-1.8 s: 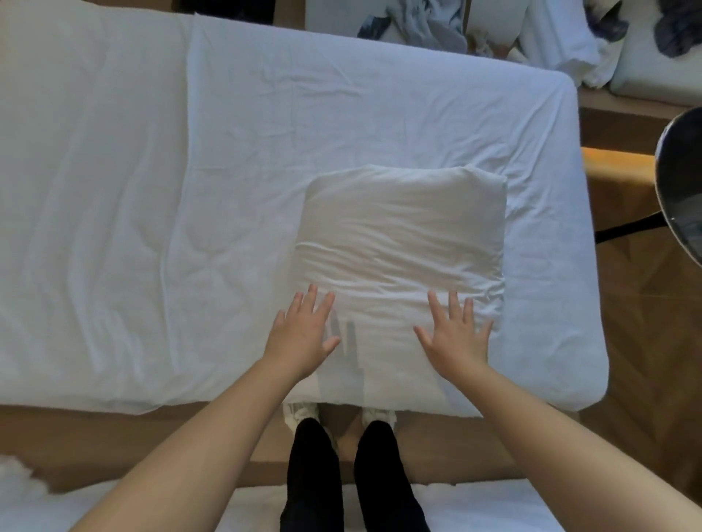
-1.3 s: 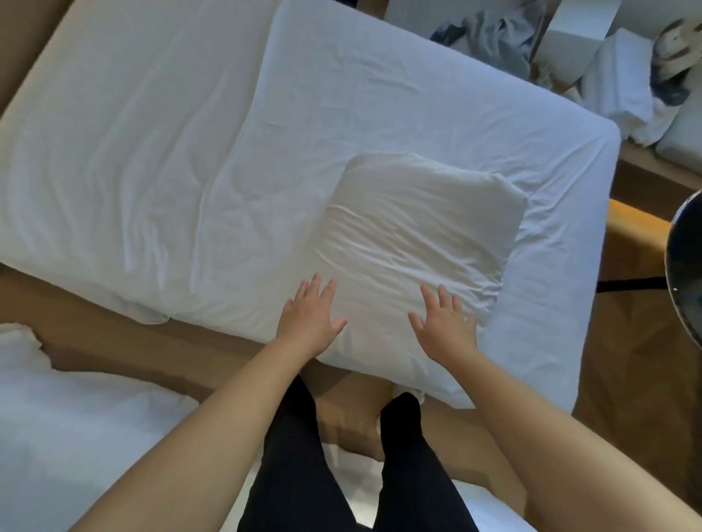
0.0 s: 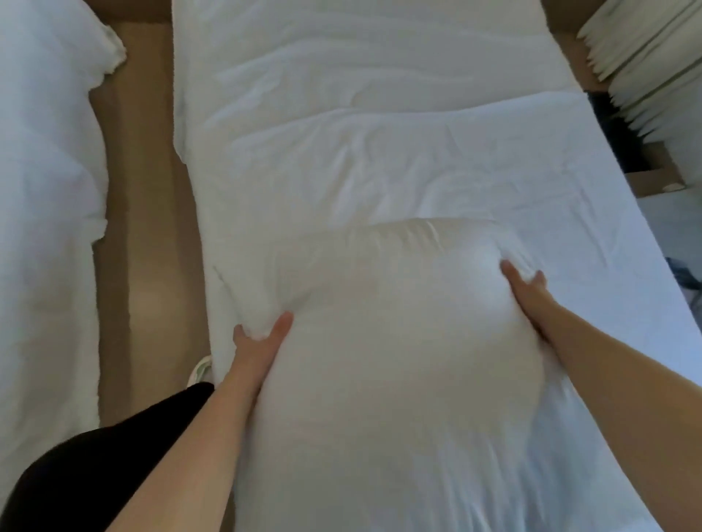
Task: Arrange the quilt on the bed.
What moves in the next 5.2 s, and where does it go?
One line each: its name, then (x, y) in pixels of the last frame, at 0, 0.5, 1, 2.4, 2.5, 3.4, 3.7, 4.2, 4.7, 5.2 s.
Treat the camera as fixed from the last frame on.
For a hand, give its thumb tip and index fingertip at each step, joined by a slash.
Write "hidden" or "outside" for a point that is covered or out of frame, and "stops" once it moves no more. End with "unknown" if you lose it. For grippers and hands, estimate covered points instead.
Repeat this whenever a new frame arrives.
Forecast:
white pillow: (389, 378) (388, 369) (427, 355) (418, 370) (426, 370) (457, 390) (456, 389) (445, 386) (444, 379) (429, 377)
left hand: (292, 308)/(241, 324) (272, 309)/(247, 329) (352, 221)/(325, 237) (307, 218)/(288, 237) (312, 211)/(297, 237) (304, 432)/(255, 412) (265, 412)/(244, 403) (236, 422)/(226, 429) (233, 412)/(227, 429) (251, 357)/(256, 373)

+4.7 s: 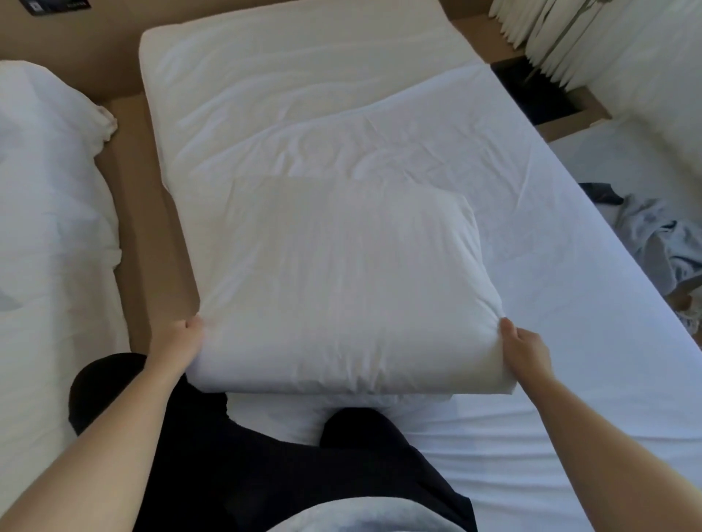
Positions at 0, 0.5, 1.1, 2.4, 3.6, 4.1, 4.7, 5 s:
white pillow: (349, 289) (346, 290) (343, 287) (336, 305) (325, 305) (339, 317) stops
white pillow: (335, 404) (335, 404) (335, 404) (335, 404) (335, 404) (332, 387) (337, 389) (337, 395)
left hand: (194, 316)/(197, 334) (206, 288)/(215, 302) (219, 238)/(217, 264) (244, 261)/(250, 255) (234, 325)/(246, 308) (243, 367)/(240, 359) (239, 374)/(240, 377) (245, 377)/(247, 384)
right hand: (512, 319)/(502, 346) (493, 282)/(487, 308) (482, 247)/(481, 271) (474, 289)/(486, 295) (456, 357)/(454, 359) (446, 367)/(447, 369) (459, 377)/(454, 382) (445, 376)/(437, 388)

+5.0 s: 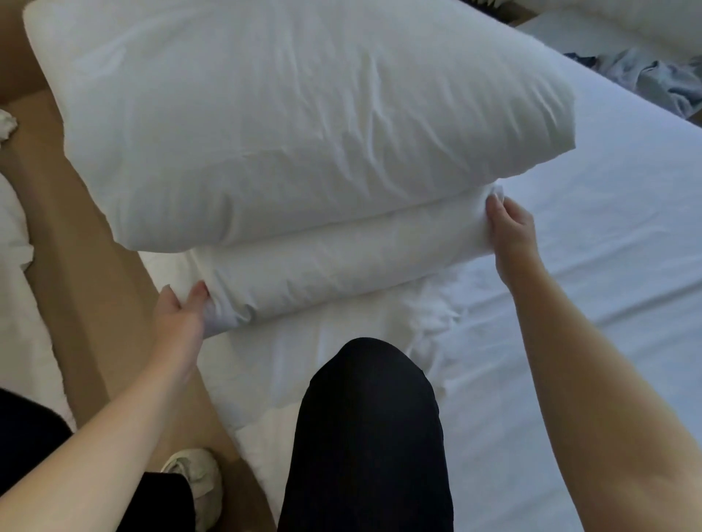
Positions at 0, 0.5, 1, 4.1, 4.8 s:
white pillow: (313, 121) (313, 121) (313, 121) (141, 75) (147, 83)
left hand: (202, 280)/(205, 286) (179, 280)/(187, 293) (179, 281)/(187, 300) (72, 63)/(78, 101) (78, 33)/(81, 98)
right hand: (490, 198)/(484, 218) (505, 218)/(495, 237) (499, 222)/(481, 242) (258, 124)/(266, 135) (269, 68)/(343, 104)

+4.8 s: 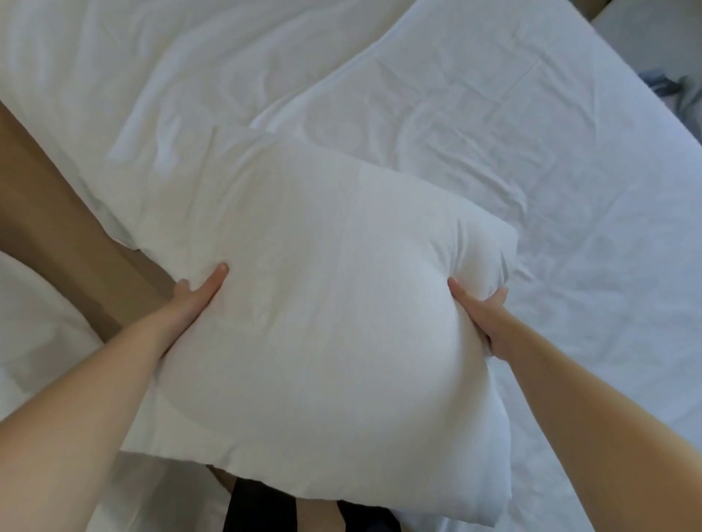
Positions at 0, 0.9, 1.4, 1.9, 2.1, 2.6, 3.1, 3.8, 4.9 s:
white pillow: (340, 329) (341, 320) (324, 217) (300, 79) (307, 76) (295, 85) (295, 85) (295, 85) (309, 135)
left hand: (228, 256)/(199, 274) (273, 255)/(236, 270) unknown
right hand: (447, 277)/(501, 284) (441, 300)/(447, 311) unknown

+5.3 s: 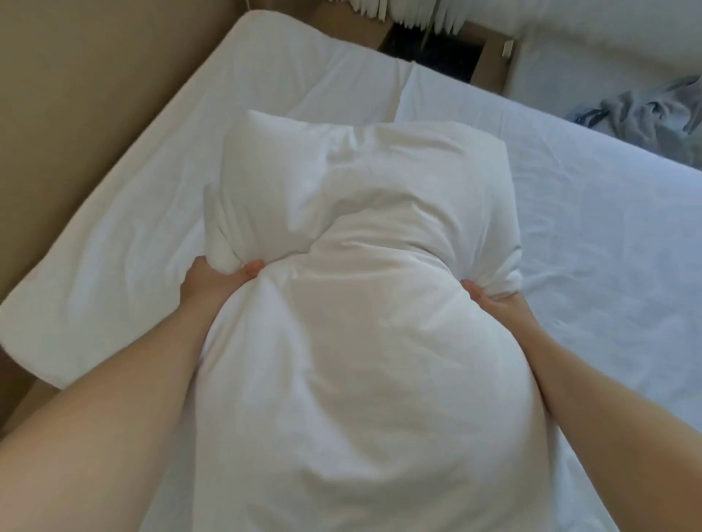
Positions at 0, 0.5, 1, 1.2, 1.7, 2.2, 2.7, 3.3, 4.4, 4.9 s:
white pillow: (367, 318) (221, 157) (173, 133) (177, 135) (202, 156) (201, 170) (201, 170) (201, 170) (201, 150) (194, 157)
white pillow: (216, 230) outside hidden hidden hidden hidden hidden hidden (133, 256) (133, 256)
left hand: (260, 258)/(217, 265) outside (123, 133)/(106, 105) (110, 138)/(90, 109) (134, 154)/(102, 140) (125, 83)/(103, 64) (104, 113)/(67, 106) (176, 161)/(146, 141) (243, 272)/(219, 257) (244, 298)/(234, 290)
right hand: (463, 284)/(471, 277) (320, 127)/(348, 152) (165, 139)/(203, 115) (163, 144)/(195, 116) (176, 134)/(180, 102) (140, 69)/(126, 52) (213, 68)/(220, 53) (201, 128)/(187, 107) (229, 215)/(210, 180) (202, 251)/(170, 266)

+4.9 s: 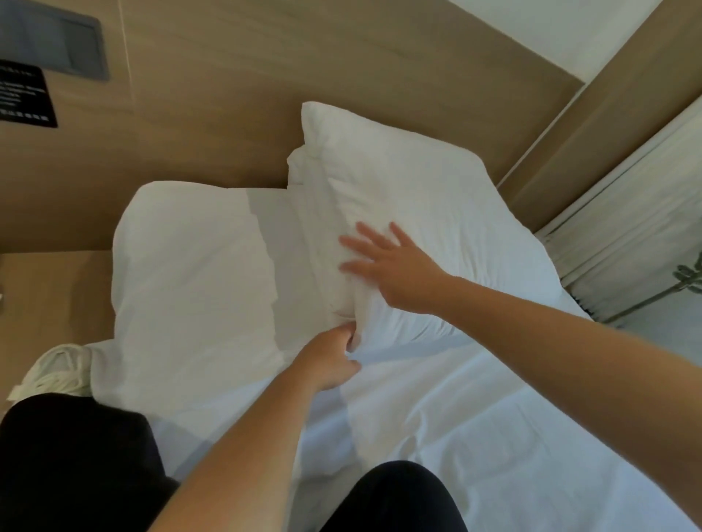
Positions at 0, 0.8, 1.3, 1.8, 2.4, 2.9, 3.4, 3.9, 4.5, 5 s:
white pillow: (422, 225) (418, 218) (418, 218) (418, 218) (418, 218) (412, 231) (422, 237) (423, 237) (412, 235) (414, 233)
white pillow: (320, 236) (312, 216) (319, 217) (331, 213) hidden hidden hidden hidden hidden hidden
left hand: (359, 361)/(358, 344) (343, 332)/(351, 317) (368, 313)/(368, 302) (373, 267)/(340, 243) (482, 260)/(469, 219) (413, 286)/(394, 250) (378, 312)/(359, 331) (370, 284)/(367, 307) (360, 298)/(360, 314) (389, 326)/(362, 313)
right hand: (381, 281)/(343, 265) (351, 280)/(324, 279) (372, 274)/(349, 275) (417, 257)/(411, 224) (530, 279)/(545, 277) (538, 300)/(531, 310) (506, 306)/(502, 306) (547, 289)/(537, 296) (540, 294)/(526, 301) (533, 315)/(529, 316)

